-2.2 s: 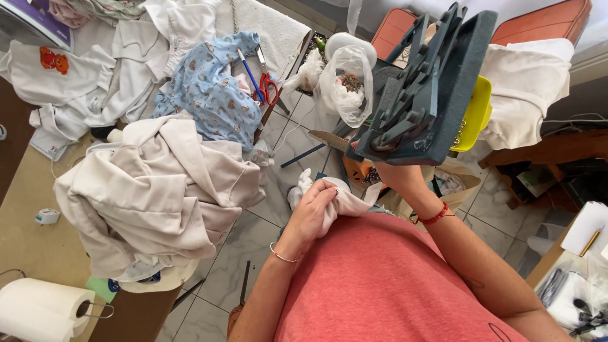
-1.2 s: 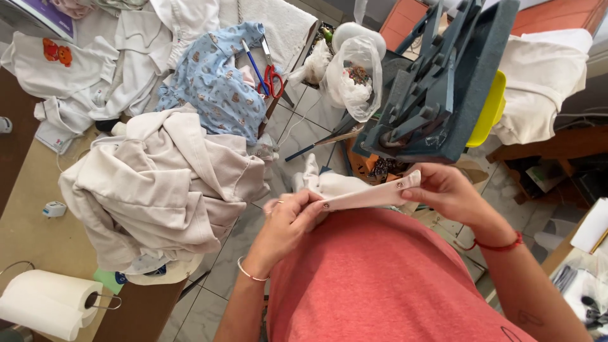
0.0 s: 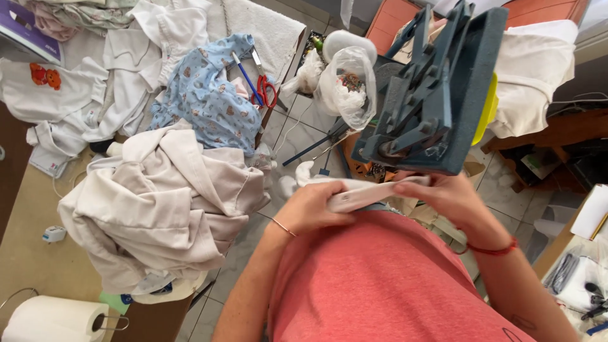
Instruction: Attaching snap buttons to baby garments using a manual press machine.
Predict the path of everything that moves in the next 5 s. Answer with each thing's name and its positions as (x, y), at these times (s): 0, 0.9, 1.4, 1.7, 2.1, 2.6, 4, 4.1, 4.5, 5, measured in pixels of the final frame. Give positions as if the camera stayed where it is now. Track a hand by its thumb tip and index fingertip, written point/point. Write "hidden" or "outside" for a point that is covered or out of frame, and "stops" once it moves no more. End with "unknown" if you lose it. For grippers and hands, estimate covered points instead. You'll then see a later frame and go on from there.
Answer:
cream baby garment with snap placket: (359, 194) (365, 204) (358, 200) (351, 196) (353, 188) (379, 205) (319, 139) (304, 142) (305, 161) (342, 182)
left hand: (349, 218)/(345, 199) (308, 216)/(306, 211) (294, 215)/(295, 211) (274, 198)/(281, 216) (290, 205)/(289, 204) (373, 200)/(372, 179) (354, 152)/(349, 153) (353, 152)/(350, 153) (353, 154)/(351, 151) (309, 196)/(305, 175)
right hand: (396, 191)/(399, 180) (448, 200)/(445, 174) (441, 196)/(442, 181) (449, 188)/(450, 198) (443, 197)/(449, 187) (411, 184)/(404, 177) (374, 150)/(379, 138) (372, 152)/(378, 140) (372, 146)/(379, 133) (421, 192)/(430, 191)

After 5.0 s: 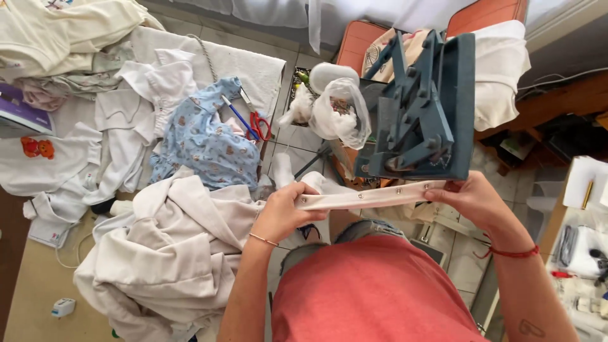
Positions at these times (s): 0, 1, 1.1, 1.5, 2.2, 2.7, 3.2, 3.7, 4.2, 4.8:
cream baby garment with snap placket: (351, 198) (351, 199) (352, 200) (353, 206) (356, 207) (357, 207) (351, 207) (347, 210) (361, 218) (375, 210)
left hand: (324, 217)/(316, 197) (381, 221)/(375, 212) (383, 222)/(377, 212) (379, 224)/(372, 213) (382, 225)/(375, 213) (386, 226)/(379, 214) (380, 227)/(374, 215) (377, 228)/(371, 216) (360, 243)/(350, 217) (366, 209)/(364, 204)
right hand: (425, 193)/(432, 190) (423, 103)/(432, 108) (420, 95)/(425, 100) (418, 94)/(418, 90) (389, 165)/(376, 158) (433, 120)/(434, 116) (391, 157)/(389, 157) (386, 190)/(375, 184) (403, 219)/(395, 210) (379, 206)/(375, 200)

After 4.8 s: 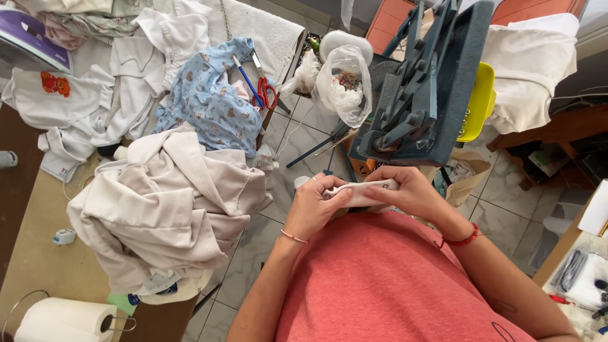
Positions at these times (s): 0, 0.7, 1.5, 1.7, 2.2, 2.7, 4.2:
cream baby garment with snap placket: (361, 194) (362, 163) (362, 171) (362, 163) (350, 195) (247, 300) (101, 238)
left hand: (350, 191)/(350, 186) (355, 146)/(353, 148) (352, 147)/(350, 147) (352, 146)/(352, 146) (294, 211)/(289, 192) outside (58, 286)/(68, 280)
right hand: (366, 190)/(363, 184) (380, 155)/(381, 146) (414, 159)/(402, 148) (385, 155)/(387, 147) (412, 207)/(428, 201) (375, 158)/(386, 165) (146, 291)/(153, 285)

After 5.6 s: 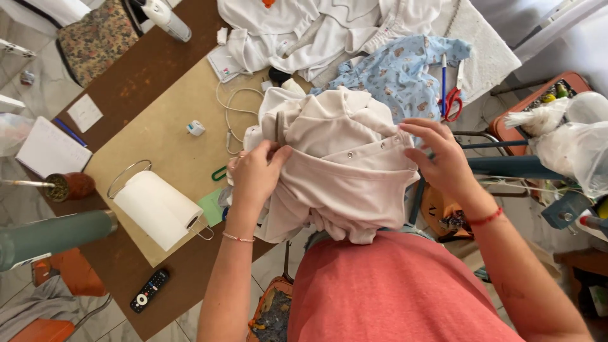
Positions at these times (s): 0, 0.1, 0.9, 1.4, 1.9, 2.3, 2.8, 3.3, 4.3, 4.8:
cream baby garment with snap placket: (344, 176) (342, 173) (344, 157) (341, 161) (339, 161) (338, 163) (342, 166) (348, 164) (331, 159) (322, 160)
blue pen with white cap: (444, 85) (444, 85) (444, 85) (444, 85) (444, 85) (444, 85) (444, 85) (444, 85) (438, 77) (453, 99)
left hand: (290, 145)/(280, 150) (287, 136)/(284, 144) (289, 116)/(287, 120) (282, 126)/(277, 130) (283, 171)/(271, 173) (265, 201)/(259, 210) (291, 154)/(275, 153) (292, 140)/(279, 148) (267, 158)/(273, 145) (280, 142)/(275, 143)
right hand: (404, 150)/(400, 128) (393, 150)/(390, 130) (448, 154)/(450, 153) (419, 184)/(412, 184) (410, 180)/(404, 174) (417, 178)/(421, 168) (410, 175)/(414, 167) (428, 165)/(426, 170) (442, 100)/(448, 109) (447, 121)/(456, 127)

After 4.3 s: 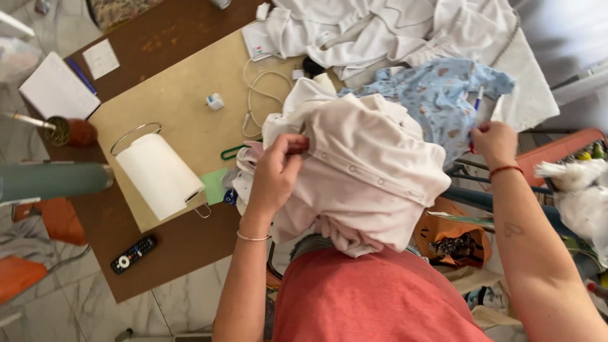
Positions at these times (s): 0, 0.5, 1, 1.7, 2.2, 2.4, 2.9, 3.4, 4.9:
cream baby garment with snap placket: (366, 173) (356, 172) (347, 176) (345, 175) (347, 172) (349, 170) (353, 175) (351, 177) (367, 178)
blue pen with white cap: (477, 106) (492, 135) (373, 186) (373, 174) (409, 185) (397, 187) (403, 195) (405, 165) (450, 191)
left hand: (300, 156)/(309, 144) (317, 143)/(310, 142) (323, 140)/(313, 149) (326, 135)/(319, 146) (322, 135)/(315, 147) (321, 137)/(311, 142) (355, 158)/(346, 154) (356, 152)/(344, 150) (383, 172)/(378, 166)
right hand: (475, 131)/(479, 141) (482, 156)/(488, 164) (332, 173)/(335, 169) (336, 159)/(338, 158) (363, 157)/(367, 153) (372, 156)/(370, 147) (376, 167)/(370, 146) (365, 160)/(363, 160) (405, 183)/(400, 181)

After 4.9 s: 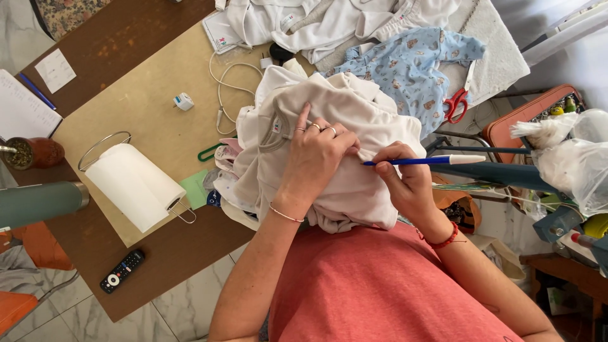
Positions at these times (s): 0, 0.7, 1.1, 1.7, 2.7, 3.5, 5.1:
cream baby garment with snap placket: (342, 160) (343, 161) (350, 155) (354, 157) (356, 153) (358, 156) (369, 156)
blue pen with white cap: (424, 161) (407, 157) (497, 173) (447, 183) (489, 195) (455, 191) (449, 83)
left hand: (357, 152)/(351, 146) (360, 149)/(351, 145) (374, 169)/(374, 158) (389, 163)/(386, 156) (402, 169)/(403, 166) (406, 164)/(405, 158) (328, 135)/(315, 127)
right hand: (379, 160)/(375, 158) (370, 154)/(367, 153) (450, 162)/(438, 161) (404, 172)/(406, 168) (445, 180)/(447, 177) (418, 177)/(421, 173) (447, 104)/(458, 100)

